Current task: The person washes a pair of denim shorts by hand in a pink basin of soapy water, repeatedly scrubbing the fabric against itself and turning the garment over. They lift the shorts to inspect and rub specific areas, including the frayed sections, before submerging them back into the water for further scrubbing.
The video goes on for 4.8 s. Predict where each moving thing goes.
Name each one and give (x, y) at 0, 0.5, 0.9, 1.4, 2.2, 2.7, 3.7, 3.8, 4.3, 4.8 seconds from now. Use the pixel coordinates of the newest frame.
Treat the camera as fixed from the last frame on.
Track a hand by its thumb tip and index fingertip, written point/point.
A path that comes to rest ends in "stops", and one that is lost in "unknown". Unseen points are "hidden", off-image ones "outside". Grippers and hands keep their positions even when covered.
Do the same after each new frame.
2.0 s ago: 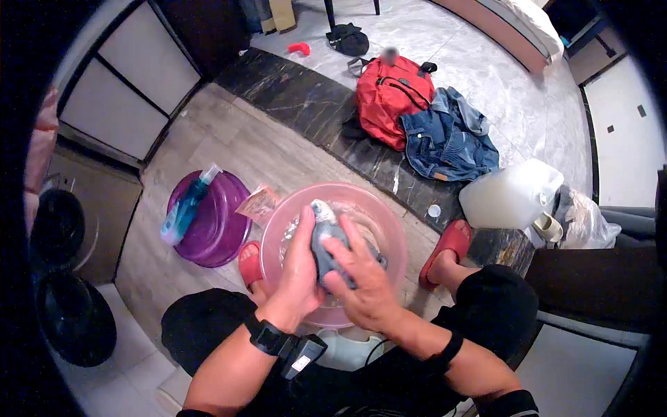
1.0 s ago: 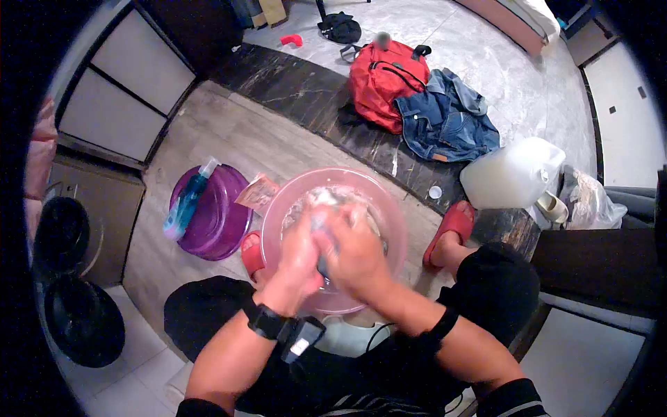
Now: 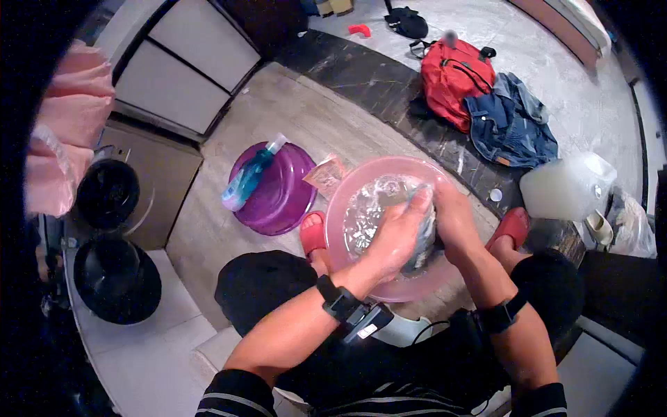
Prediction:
frayed blue denim shorts: (423, 231) (420, 221) (418, 223) (400, 222) (398, 253) (419, 211) (400, 233) (417, 205) (400, 219) (398, 241)
left hand: (418, 190)/(435, 203) (406, 179)/(428, 191) (409, 184)/(426, 190) (392, 181)/(415, 185) (392, 191)/(408, 197) (404, 186)/(423, 197) (405, 187)/(424, 190) (411, 194)/(428, 197) (404, 183)/(423, 193) (398, 185)/(419, 194)
right hand: (434, 183)/(421, 186) (439, 181)/(428, 185) (445, 182)/(431, 185) (425, 197)/(420, 197) (418, 209)/(420, 194) (412, 215)/(413, 201) (421, 196)/(419, 186) (410, 207)/(411, 198) (418, 200)/(415, 189) (414, 209)/(410, 194)

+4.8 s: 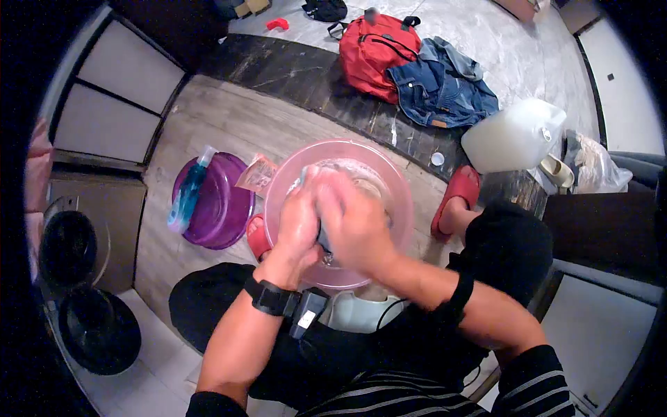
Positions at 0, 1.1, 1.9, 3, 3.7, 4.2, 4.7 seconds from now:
frayed blue denim shorts: (323, 229) (324, 212) (319, 165) (323, 173) (331, 195) (336, 187) (337, 184)
left hand: (312, 172)/(339, 176) (312, 173)/(340, 180) (255, 126)/(293, 124) (303, 148)/(304, 144) (316, 163)/(324, 163) (335, 164)/(326, 154) (338, 168)/(333, 157)
right hand: (327, 193)/(323, 179) (322, 198)/(323, 184) (356, 140)/(347, 147) (369, 121)/(355, 139) (335, 135)/(340, 127) (350, 140)/(346, 130) (355, 141)/(356, 121)

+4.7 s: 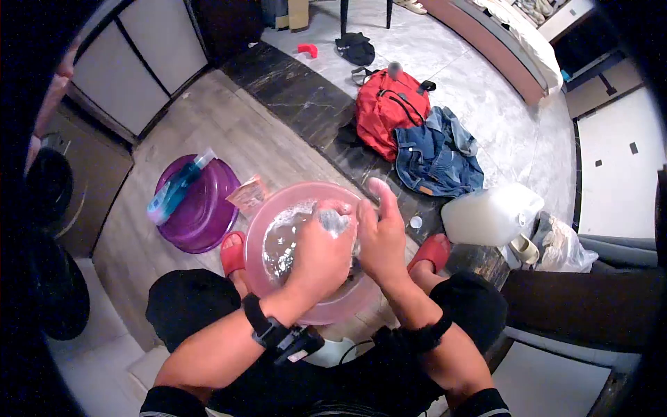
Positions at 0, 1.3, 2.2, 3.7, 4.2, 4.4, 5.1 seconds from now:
frayed blue denim shorts: (342, 236) (338, 245) (334, 236) (335, 249) (337, 251) (336, 242) (327, 238)
left hand: (347, 222)/(345, 211) (344, 219)/(346, 217) (317, 190)/(321, 192) (335, 219)/(336, 237) (343, 227)/(338, 236) (334, 202)/(345, 210) (303, 187)/(328, 196)
right hand: (368, 203)/(371, 184) (362, 207)/(362, 192) (386, 194)/(373, 188) (353, 212)/(340, 233) (367, 198)/(352, 211) (378, 199)/(368, 205) (364, 219)/(352, 223)

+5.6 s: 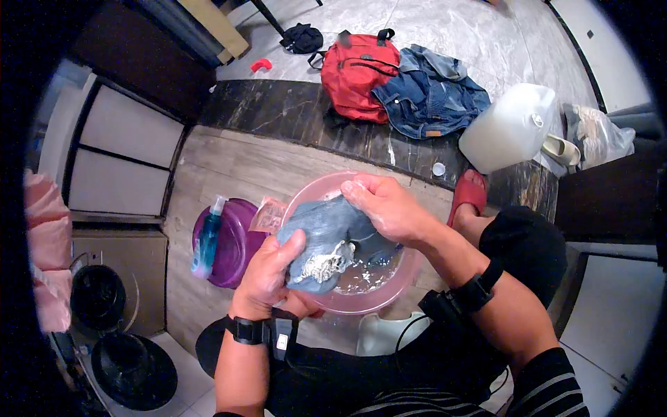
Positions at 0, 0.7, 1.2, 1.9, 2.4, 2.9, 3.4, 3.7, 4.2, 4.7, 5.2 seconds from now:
frayed blue denim shorts: (328, 240) (304, 236) (289, 237) (305, 228) (317, 211) (320, 209) (331, 233) (307, 225) (309, 240) (305, 232) (335, 213)
left hand: (300, 231)/(319, 216) (250, 215)/(285, 201) (220, 212)/(259, 196) (245, 227)/(251, 210) (295, 227)/(293, 205) (287, 203)/(319, 195) (302, 199)/(318, 200) (243, 200)/(274, 190) (263, 207)/(300, 205) (266, 209)/(274, 211) (301, 240)/(309, 244)
right hand: (345, 187)/(326, 203) (349, 236)/(344, 213) (349, 238)/(353, 230) (367, 197)/(367, 202) (355, 196)/(352, 193) (309, 255)/(317, 240) (330, 188)/(335, 194) (342, 189)/(348, 202) (326, 232)/(322, 215) (342, 231)/(342, 236) (368, 175)/(331, 172)

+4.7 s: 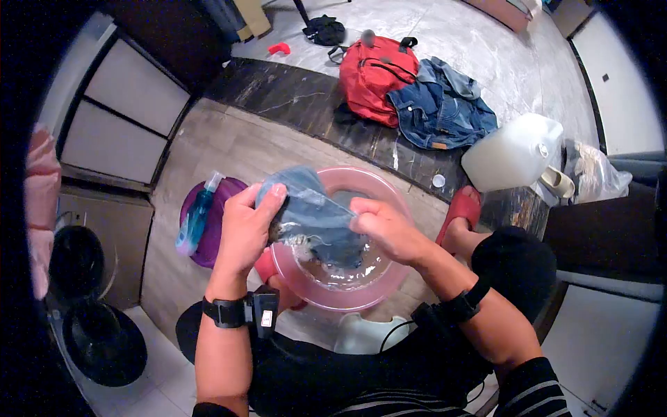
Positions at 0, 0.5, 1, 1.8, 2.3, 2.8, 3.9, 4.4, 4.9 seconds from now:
frayed blue denim shorts: (317, 219) (349, 205) (344, 202) (344, 222) (346, 219) (330, 213) (358, 204) (349, 204) (346, 205)
left hand: (283, 189)/(288, 193) (305, 228)/(311, 234) (320, 209)/(330, 201) (329, 226)/(339, 213) (331, 216)/(343, 211) (284, 200)/(321, 187) (323, 181)/(341, 196) (320, 183)/(336, 205) (331, 188)/(334, 218)
right hand: (354, 224)/(351, 229) (396, 172)/(357, 163) (395, 171)/(362, 164) (377, 190)/(384, 189) (374, 197)/(391, 194) (361, 219)/(354, 218) (331, 195)/(344, 219) (338, 196)/(344, 215) (341, 196)/(347, 208)

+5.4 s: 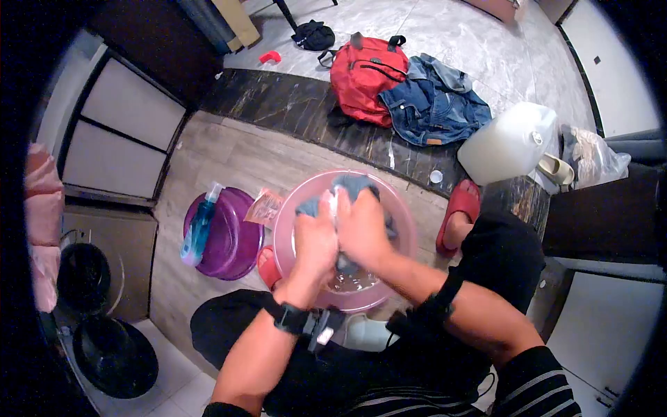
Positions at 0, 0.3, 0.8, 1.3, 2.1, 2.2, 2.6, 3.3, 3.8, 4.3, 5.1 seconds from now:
frayed blue denim shorts: (344, 203) (339, 208) (341, 207) (345, 202) (344, 204) (342, 211) (343, 207) (343, 212) (342, 224) (343, 224) (337, 223)
left hand: (326, 193)/(340, 216) (320, 194)/(336, 210) (324, 198)/(336, 207) (330, 196)/(341, 203) (332, 201)/(338, 206) (327, 203)/(335, 206) (330, 195)/(344, 209) (327, 198)/(345, 204) (316, 194)/(327, 196) (318, 210)/(324, 207) (310, 200)/(319, 194)
right hand: (336, 192)/(346, 207) (331, 204)/(339, 213) (337, 198)/(345, 204) (345, 183)/(351, 197) (339, 193)/(349, 206) (332, 209)/(343, 219) (341, 185)/(353, 198) (337, 196)/(349, 205) (354, 183)/(358, 193) (364, 185)/(351, 197) (354, 202)/(364, 188)

